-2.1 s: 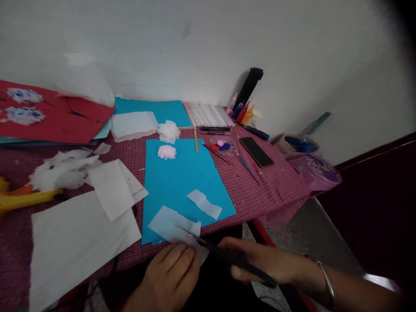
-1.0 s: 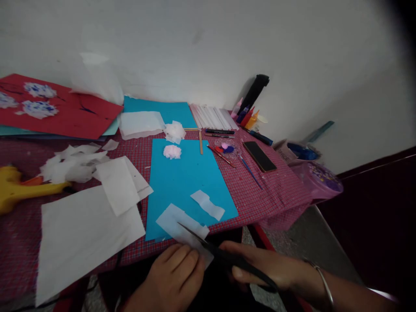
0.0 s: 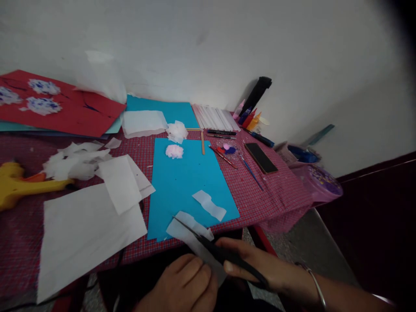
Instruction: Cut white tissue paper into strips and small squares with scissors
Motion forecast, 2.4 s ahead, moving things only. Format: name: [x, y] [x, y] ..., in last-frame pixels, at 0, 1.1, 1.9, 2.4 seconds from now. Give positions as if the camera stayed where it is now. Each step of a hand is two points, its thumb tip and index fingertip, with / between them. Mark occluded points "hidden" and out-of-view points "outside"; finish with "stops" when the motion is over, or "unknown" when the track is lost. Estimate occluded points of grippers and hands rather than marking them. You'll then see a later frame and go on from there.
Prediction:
black-handled scissors: [215, 250] [216, 249] [216, 201] [213, 200]
wide white tissue strip: [192, 240] [194, 241] [140, 184] [167, 190]
left hand: [209, 289]/[218, 281] [208, 290]/[217, 282] [146, 167]/[135, 169] [181, 173]/[181, 165]
right hand: [225, 270]/[214, 262] [226, 268]/[217, 260] [231, 202]/[214, 218] [234, 191]/[204, 212]

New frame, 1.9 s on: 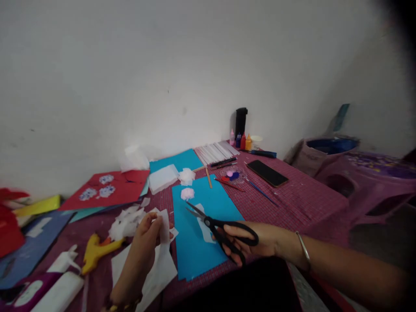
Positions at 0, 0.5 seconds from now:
wide white tissue strip: [163, 229] [179, 228]
left hand: [165, 215]/[159, 218] [184, 214]/[187, 207]
right hand: [226, 227]/[223, 245] [225, 217]/[208, 240]

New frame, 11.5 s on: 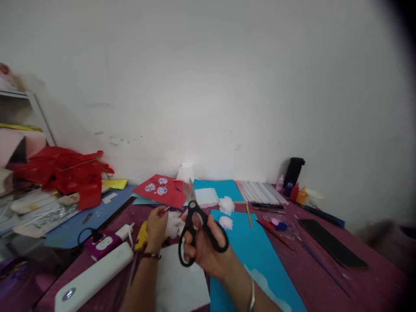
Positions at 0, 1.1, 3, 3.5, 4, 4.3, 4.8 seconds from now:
black-handled scissors: [198, 221] [313, 244] [186, 226] stops
wide white tissue strip: hidden [244, 269] [164, 207] [161, 217] stops
right hand: [208, 212]/[185, 219] [318, 253]/[295, 239] [185, 226]/[184, 232] [184, 230]/[184, 236] [183, 230]/[185, 236] [182, 231]/[185, 236] [183, 227]/[186, 234]

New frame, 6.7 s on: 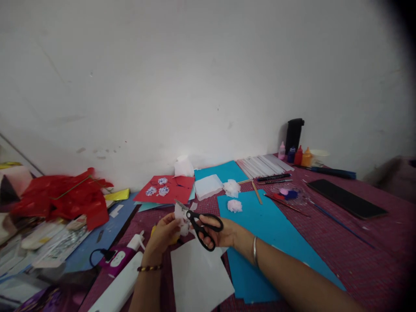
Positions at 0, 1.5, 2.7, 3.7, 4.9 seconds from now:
black-handled scissors: [197, 224] [198, 233] [192, 235] [193, 232] [310, 208]
wide white tissue strip: [178, 213] [174, 216] [169, 214] [171, 215] hidden
left hand: [182, 219]/[181, 218] [170, 220]/[169, 222] [166, 217]/[167, 214] [170, 216]/[168, 216] [243, 229]/[240, 220]
right hand: [198, 215]/[196, 229] [192, 239]/[194, 237] [191, 236]/[192, 241] [189, 235]/[193, 240] [332, 216]/[291, 212]

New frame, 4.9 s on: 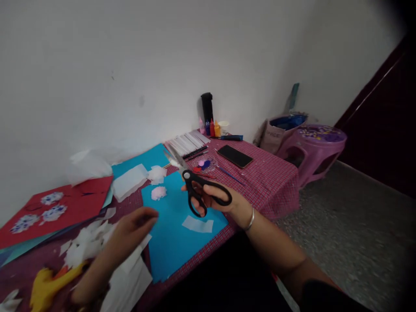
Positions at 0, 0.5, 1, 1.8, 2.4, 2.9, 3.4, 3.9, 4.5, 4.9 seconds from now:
black-handled scissors: [195, 182] [195, 185] [109, 248] [76, 258] [80, 255] [85, 252] [86, 252] [83, 253] [86, 257] [81, 259]
narrow white tissue strip: [198, 225] [180, 224] [59, 245] [61, 254] [65, 249] [64, 251] [61, 253] [61, 251] [66, 252] [68, 251]
left hand: [152, 222]/[149, 213] [167, 219]/[160, 218] [29, 248]/[37, 244] [31, 254]/[40, 247] [37, 251]/[48, 242] [39, 253]/[49, 247] [53, 253]/[41, 260] [37, 254]/[43, 251] [41, 253]/[52, 247] [48, 248]/[59, 242]
right hand: [205, 185]/[186, 189] [204, 190]/[185, 194] [105, 253]/[114, 254] [65, 265]/[85, 263] [67, 259]/[85, 261] [77, 254]/[88, 258] [81, 246]/[88, 259] [75, 251]/[87, 263] [79, 255]/[89, 268] [72, 261]/[89, 264]

